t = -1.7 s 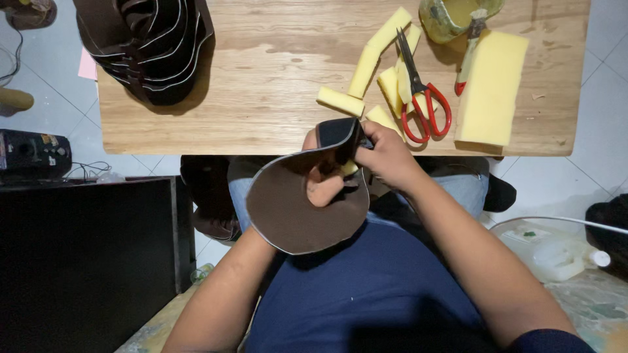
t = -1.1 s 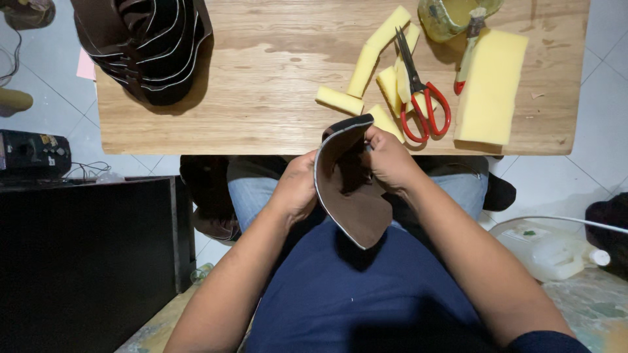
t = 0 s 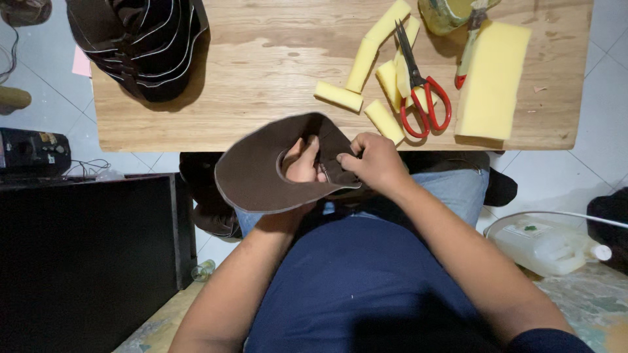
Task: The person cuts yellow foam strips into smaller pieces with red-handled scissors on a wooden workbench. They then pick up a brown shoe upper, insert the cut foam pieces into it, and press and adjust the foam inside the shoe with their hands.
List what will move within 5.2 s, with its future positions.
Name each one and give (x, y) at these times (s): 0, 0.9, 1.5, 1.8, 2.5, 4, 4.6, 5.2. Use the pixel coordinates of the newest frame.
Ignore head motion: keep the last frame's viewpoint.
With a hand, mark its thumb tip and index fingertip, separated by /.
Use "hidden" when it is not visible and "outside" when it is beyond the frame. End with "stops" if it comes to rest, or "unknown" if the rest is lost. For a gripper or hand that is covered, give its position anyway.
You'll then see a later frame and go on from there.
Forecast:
brown shoe upper: (277, 165) (270, 164) (273, 155) (273, 169) (281, 157) (301, 215) stops
left hand: (316, 137)/(322, 140) (315, 136)/(327, 134) (315, 134)/(324, 133) (314, 138)/(326, 131) (338, 160)/(345, 151) (311, 142)/(314, 133) (317, 148)/(320, 142) (333, 144)/(327, 132)
right hand: (340, 159)/(359, 158) (334, 160)/(339, 155) (334, 159)/(353, 156) (336, 155)/(356, 147) (341, 153)/(342, 151) (330, 169)/(333, 162) (334, 163)/(351, 162) (341, 161)/(345, 156)

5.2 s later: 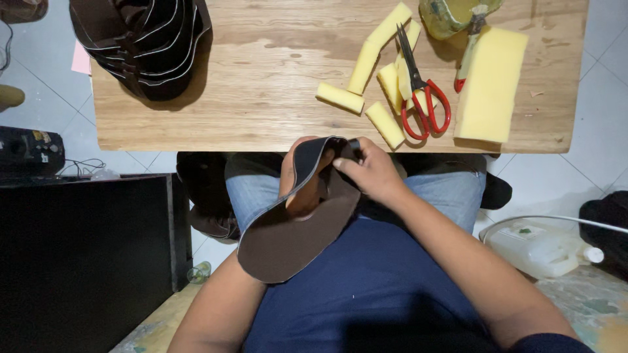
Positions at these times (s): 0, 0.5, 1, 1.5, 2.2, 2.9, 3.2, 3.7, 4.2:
brown shoe upper: (299, 221) (336, 145) (277, 147) (277, 161) (291, 175) (310, 159) (304, 173) (307, 191) (328, 195)
left hand: (333, 146)/(327, 134) (334, 158)/(333, 151) (332, 155)/(330, 140) (336, 148)/(327, 154) (330, 139)/(334, 141) (328, 143)/(330, 134) (329, 142)/(335, 134) (328, 148)/(336, 143) (336, 157)/(340, 146)
right hand: (340, 163)/(344, 158) (340, 164)/(342, 153) (347, 150)/(352, 141) (344, 157)/(348, 136) (338, 141)/(345, 125) (345, 140)/(356, 130) (343, 146)/(348, 145) (336, 147)/(355, 148) (354, 143)/(352, 138)

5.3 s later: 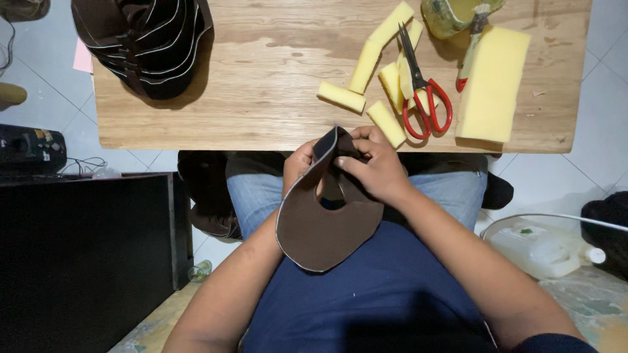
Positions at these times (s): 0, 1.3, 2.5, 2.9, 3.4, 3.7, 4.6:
brown shoe upper: (324, 214) (306, 187) (325, 205) (337, 220) (347, 206) (346, 215) (278, 163)
left hand: (330, 149)/(335, 140) (340, 153)/(345, 147) (335, 152)/(337, 150) (340, 159)/(334, 146) (333, 155)/(333, 143) (338, 159)/(343, 149) (336, 161)/(337, 147)
right hand: (342, 165)/(344, 150) (333, 172)/(333, 161) (345, 168)/(361, 159) (340, 169)/(350, 155) (334, 176)/(335, 164) (350, 163)/(347, 152) (355, 150)/(358, 140)

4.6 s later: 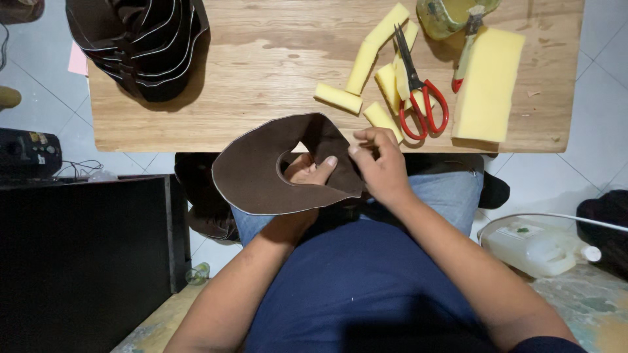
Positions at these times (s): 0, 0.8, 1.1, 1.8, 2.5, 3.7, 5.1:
brown shoe upper: (275, 165) (302, 162) (315, 220) (320, 217) (321, 215) (318, 224) (299, 146)
left hand: (333, 162)/(334, 148) (348, 183)/(357, 169) (327, 154)/(331, 149) (324, 158)/(321, 150) (328, 155)/(320, 137) (330, 149)/(329, 139) (340, 175)/(341, 175)
right hand: (352, 151)/(355, 141) (350, 160)/(352, 159) (353, 155)/(355, 147) (343, 170)/(350, 164) (336, 176)/(346, 152) (337, 161)/(338, 154) (351, 150)/(352, 153)

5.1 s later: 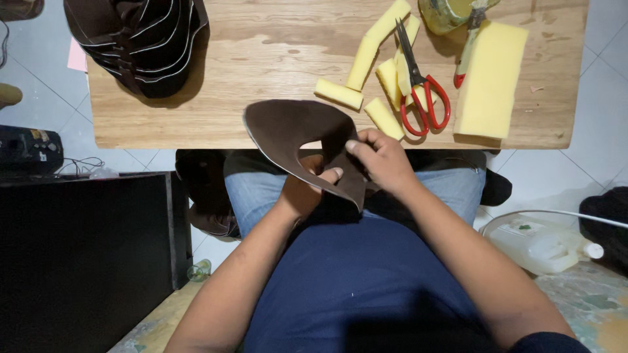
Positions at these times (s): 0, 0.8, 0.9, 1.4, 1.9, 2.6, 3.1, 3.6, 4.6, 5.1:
brown shoe upper: (299, 142) (309, 158) (313, 164) (310, 216) (318, 217) (316, 229) (298, 214) (323, 211) (296, 181) (404, 84)
left hand: (340, 172)/(342, 172) (348, 174)/(352, 157) (347, 175)/(348, 156) (337, 158)/(340, 141) (310, 145)/(313, 139) (323, 151)/(325, 145) (322, 150)/(329, 149) (333, 155)/(332, 146) (338, 168)/(345, 152) (352, 166)/(347, 135)
right hand: (352, 147)/(353, 150) (358, 146)/(362, 154) (353, 154)/(358, 161) (342, 164)/(345, 158) (339, 163)/(346, 152) (343, 173)/(350, 164) (344, 168)/(355, 153) (345, 170)/(351, 163) (353, 159)/(357, 145) (366, 132)/(369, 128)

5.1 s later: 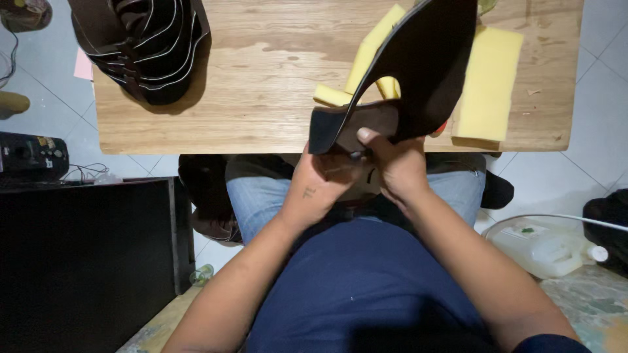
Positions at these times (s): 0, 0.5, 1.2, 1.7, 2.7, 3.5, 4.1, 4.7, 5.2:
brown shoe upper: (402, 88) (395, 117) (354, 110) (275, 173) (291, 171) (287, 166) (283, 160) (288, 156) (278, 146)
left hand: (352, 170)/(346, 140) (342, 149)/(329, 126) (326, 160)/(320, 142) (326, 163)/(320, 153) (335, 150)/(335, 144) (330, 149)/(328, 142) (318, 140)/(321, 134) (320, 140)/(323, 138) (311, 130)/(309, 132)
right hand: (366, 136)/(368, 132) (363, 147)/(352, 148) (359, 143)/(360, 132) (345, 165)/(346, 161) (341, 147)/(341, 148) (335, 141)/(341, 128) (340, 145)/(338, 134) (338, 152)/(339, 143) (410, 116)/(429, 87)

